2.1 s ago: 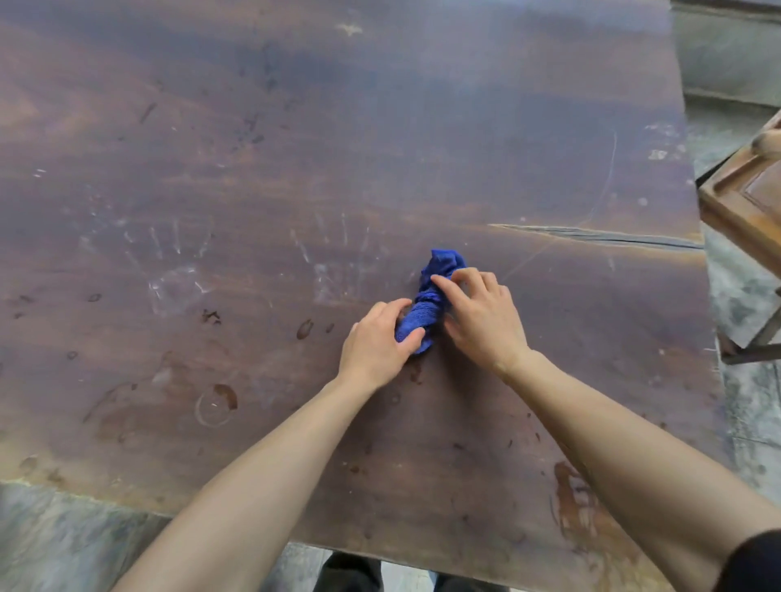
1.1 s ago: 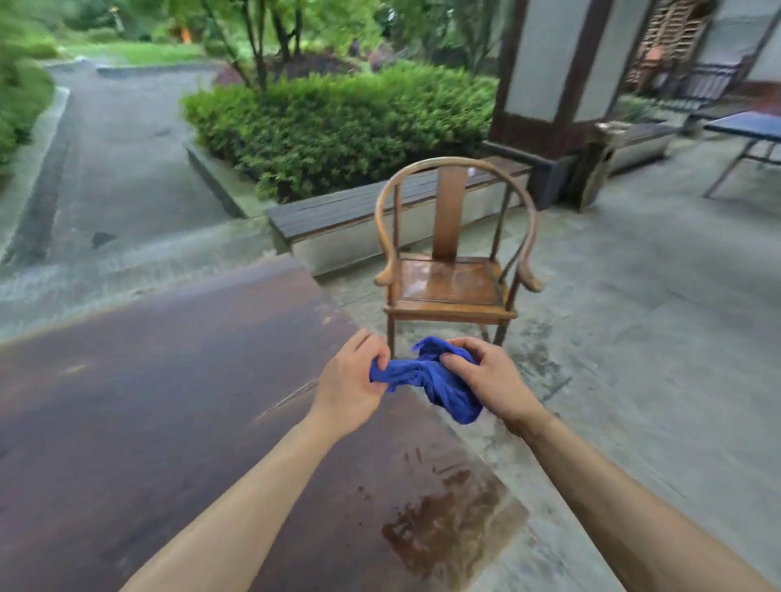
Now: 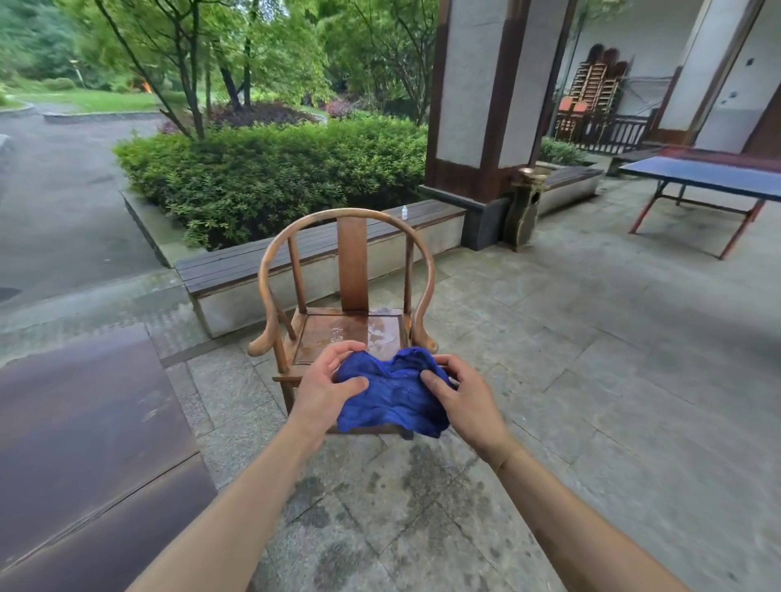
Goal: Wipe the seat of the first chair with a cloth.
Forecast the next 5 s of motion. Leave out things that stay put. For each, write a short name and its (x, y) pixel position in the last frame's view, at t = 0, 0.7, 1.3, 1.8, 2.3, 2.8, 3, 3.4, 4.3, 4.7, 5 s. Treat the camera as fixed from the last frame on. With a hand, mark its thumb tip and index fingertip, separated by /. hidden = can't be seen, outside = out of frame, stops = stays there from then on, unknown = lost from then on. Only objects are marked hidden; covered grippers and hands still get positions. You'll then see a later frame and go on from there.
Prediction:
blue cloth: (392, 392) (338, 310) (356, 260) (321, 241) (320, 273) (320, 358) (320, 358) (321, 364) (326, 309) (321, 327) (315, 365)
left hand: (366, 388)/(365, 353) (318, 307)/(316, 288) (337, 256)/(338, 240) (305, 242)/(306, 228) (307, 274)/(308, 266) (306, 360)/(308, 355) (309, 360)/(309, 357) (340, 373)/(328, 368) (340, 314)/(336, 307) (336, 339)/(332, 330) (331, 376)/(325, 371)
right hand: (422, 373)/(418, 366) (360, 297)/(358, 290) (370, 251)/(371, 248) (333, 235)/(335, 233) (332, 271)/(334, 270) (329, 355)/(332, 354) (329, 357)/(333, 354) (347, 337)/(353, 332) (353, 332)/(361, 320) (353, 333)/(361, 322) (366, 324)/(376, 319)

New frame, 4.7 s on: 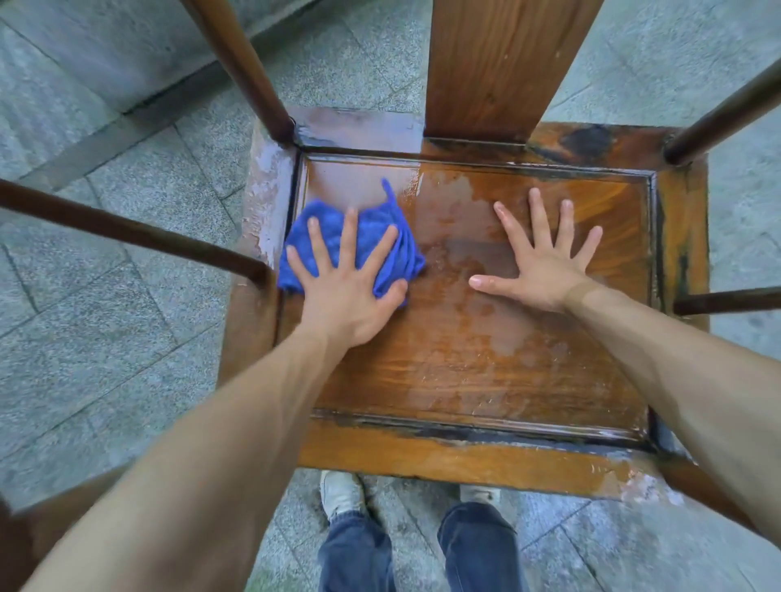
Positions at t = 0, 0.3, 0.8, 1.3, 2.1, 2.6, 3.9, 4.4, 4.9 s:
blue cloth: (349, 248) (335, 429) (384, 316) (488, 219) (441, 428) (564, 179) (552, 368) (596, 353) (323, 371)
left hand: (402, 295)/(388, 243) (388, 470)/(368, 416) (438, 323)/(423, 276) (523, 266)/(530, 219) (491, 479)/(492, 424) (625, 208)/(615, 165) (619, 421)/(617, 365) (636, 438)/(653, 393) (378, 402)/(365, 350)
right hand: (469, 284)/(496, 212) (525, 249)/(558, 201) (552, 249)/(586, 197) (551, 243)/(586, 196) (622, 200)/(605, 196) (656, 161)/(632, 184) (596, 203)/(607, 197) (573, 241)/(599, 203) (565, 261)/(596, 223)

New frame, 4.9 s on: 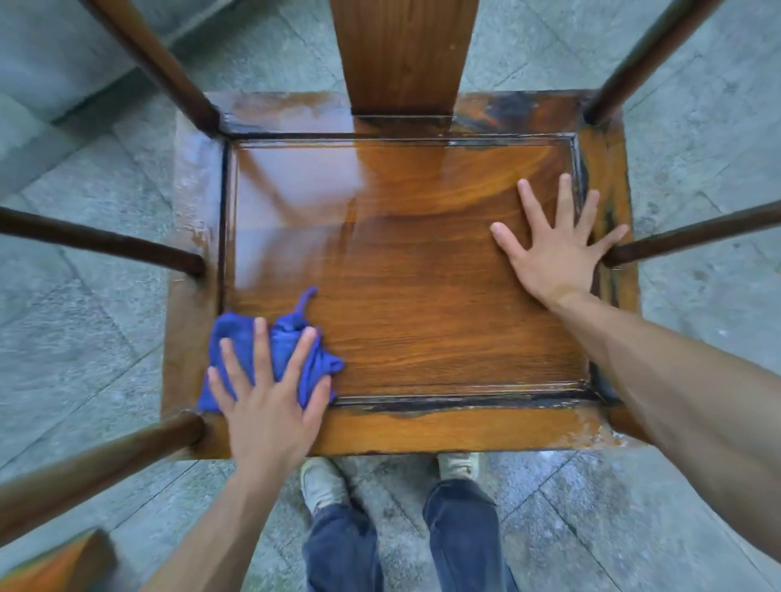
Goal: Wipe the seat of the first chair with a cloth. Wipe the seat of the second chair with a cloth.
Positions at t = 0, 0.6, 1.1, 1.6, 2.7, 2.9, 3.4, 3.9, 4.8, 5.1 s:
blue cloth: (269, 358) (418, 261) (422, 395) (426, 410) hidden hidden hidden hidden hidden hidden
left hand: (329, 382)/(311, 332) (472, 294)/(461, 244) (408, 415)/(427, 365) (376, 398)/(379, 374) unknown
right hand: (496, 223)/(524, 184) (499, 223)/(522, 185) (440, 387)/(447, 338) (460, 426)/(453, 391) unknown

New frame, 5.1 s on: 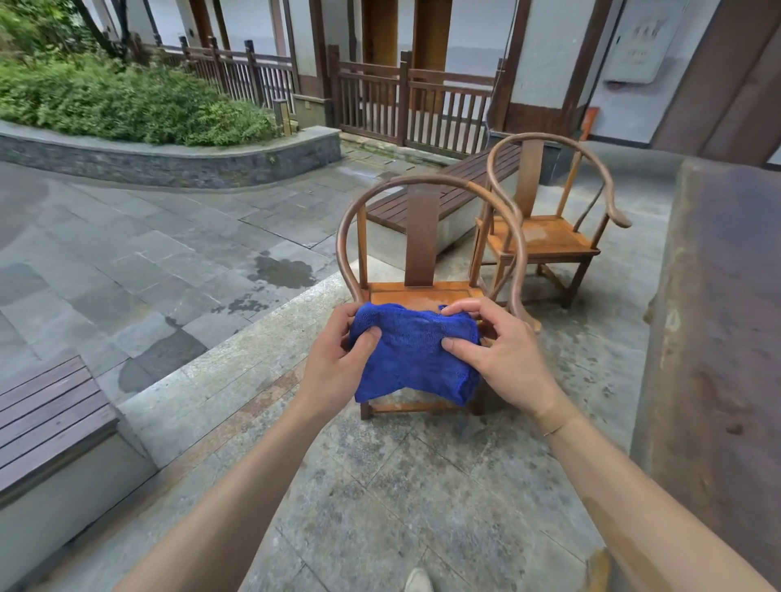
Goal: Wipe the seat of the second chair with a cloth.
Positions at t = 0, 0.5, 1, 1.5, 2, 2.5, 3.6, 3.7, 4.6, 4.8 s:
blue cloth: (414, 353) (417, 246) (398, 245) (401, 332) (402, 342) (393, 311) (402, 335) (408, 315) (417, 313) (396, 338)
left hand: (377, 320)/(383, 309) (391, 234)/(396, 225) (379, 238)/(380, 232) (385, 327)/(386, 322) (409, 347)/(404, 337) (406, 315)/(399, 307) (415, 339)/(413, 329) (419, 321)/(416, 312) (423, 323)/(424, 316) (407, 346)/(403, 341)
right hand: (444, 336)/(445, 310) (436, 239)/(434, 222) (411, 241)/(408, 227) (410, 331)/(406, 321) (427, 322)/(432, 313) (441, 319)/(448, 311) (441, 318)/(448, 310) (441, 319)/(447, 310) (442, 320)/(452, 315) (442, 319)/(451, 316)

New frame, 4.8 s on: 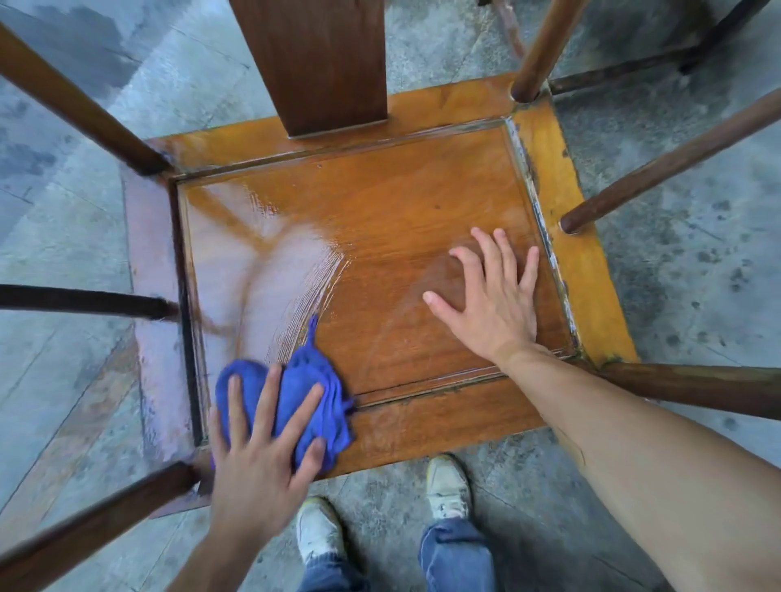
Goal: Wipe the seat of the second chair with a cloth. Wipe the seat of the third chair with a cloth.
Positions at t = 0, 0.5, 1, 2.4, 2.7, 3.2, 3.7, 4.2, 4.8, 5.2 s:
blue cloth: (284, 403) (450, 270) (475, 123) (496, 128) (513, 214) (330, 381) (416, 341) (440, 403) (385, 465) hidden
left hand: (322, 437)/(314, 391) (491, 298)/(489, 254) (509, 163)/(508, 125) (524, 157)/(514, 117) (546, 262)/(552, 217) (348, 420)/(345, 363) (472, 369)/(445, 315) (454, 450)/(461, 392) (331, 483)/(326, 448) unknown
right hand: (431, 291)/(458, 256) (514, 321)/(532, 289) (502, 321)/(525, 289) (495, 329)/(521, 291) (546, 311)/(571, 277) (453, 262)/(458, 218) (457, 262)/(456, 218) (467, 379)/(467, 347) (413, 478)/(413, 438) unknown

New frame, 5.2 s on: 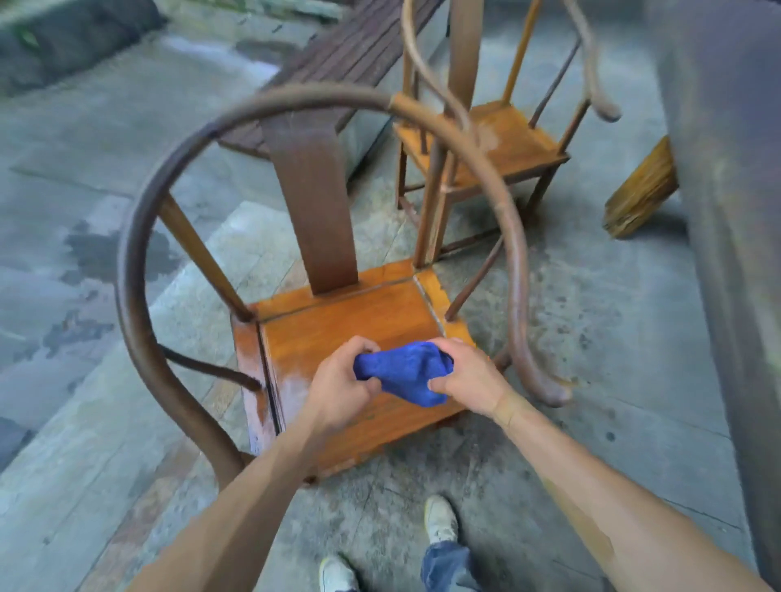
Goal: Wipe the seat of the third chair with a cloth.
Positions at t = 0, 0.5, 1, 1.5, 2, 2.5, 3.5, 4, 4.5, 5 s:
blue cloth: (408, 370) (727, 244) outside outside (773, 7) outside outside outside (508, 94) (482, 159)
left hand: (377, 384)/(380, 362) (693, 228)/(684, 184) outside outside outside outside outside outside (496, 91)/(491, 84) (472, 159)/(461, 153)
right hand: (437, 386)/(421, 350) (762, 269)/outside outside outside outside outside outside outside (515, 93)/(514, 88) (488, 154)/(484, 147)

